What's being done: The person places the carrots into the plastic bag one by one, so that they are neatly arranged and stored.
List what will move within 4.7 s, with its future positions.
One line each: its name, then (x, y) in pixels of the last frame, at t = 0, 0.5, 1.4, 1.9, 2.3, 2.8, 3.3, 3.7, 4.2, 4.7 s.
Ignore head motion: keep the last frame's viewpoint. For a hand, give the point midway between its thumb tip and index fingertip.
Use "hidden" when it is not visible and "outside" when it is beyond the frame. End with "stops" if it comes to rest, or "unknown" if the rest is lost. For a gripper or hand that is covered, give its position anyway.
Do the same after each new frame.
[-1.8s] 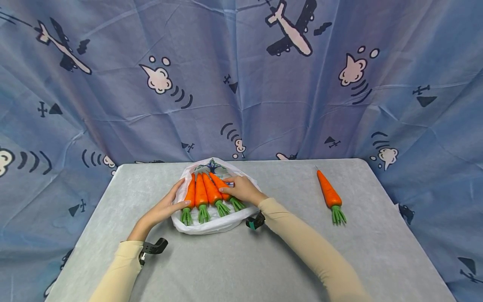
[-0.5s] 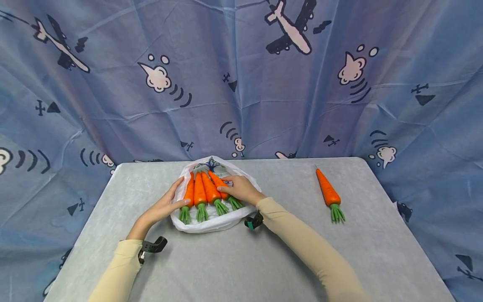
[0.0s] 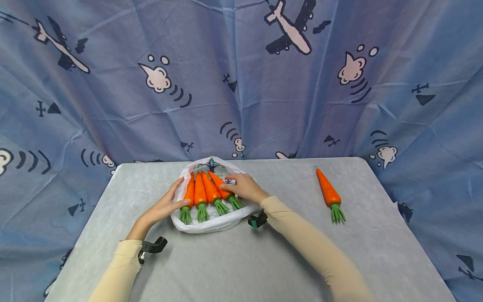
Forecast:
right hand: (231, 182) (244, 176) (301, 172) (332, 171) (336, 181) (335, 186) (335, 187) (335, 187) (334, 186) (327, 184)

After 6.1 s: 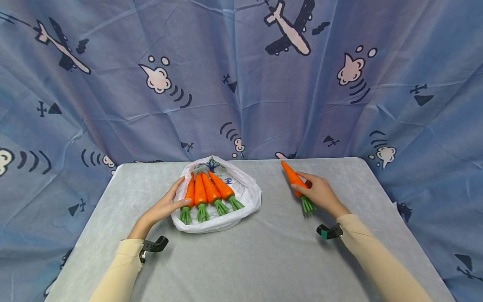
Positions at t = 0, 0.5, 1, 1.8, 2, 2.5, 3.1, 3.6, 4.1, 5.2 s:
orange toy carrot with green leaves: (297, 183) (290, 183) (282, 182) (269, 184) (266, 184) (259, 184) (249, 182) (242, 183) (236, 181) (233, 181)
right hand: (302, 179) (295, 179) (286, 178) (273, 181) (270, 181) (263, 181) (255, 180) (247, 182) (240, 178) (236, 178)

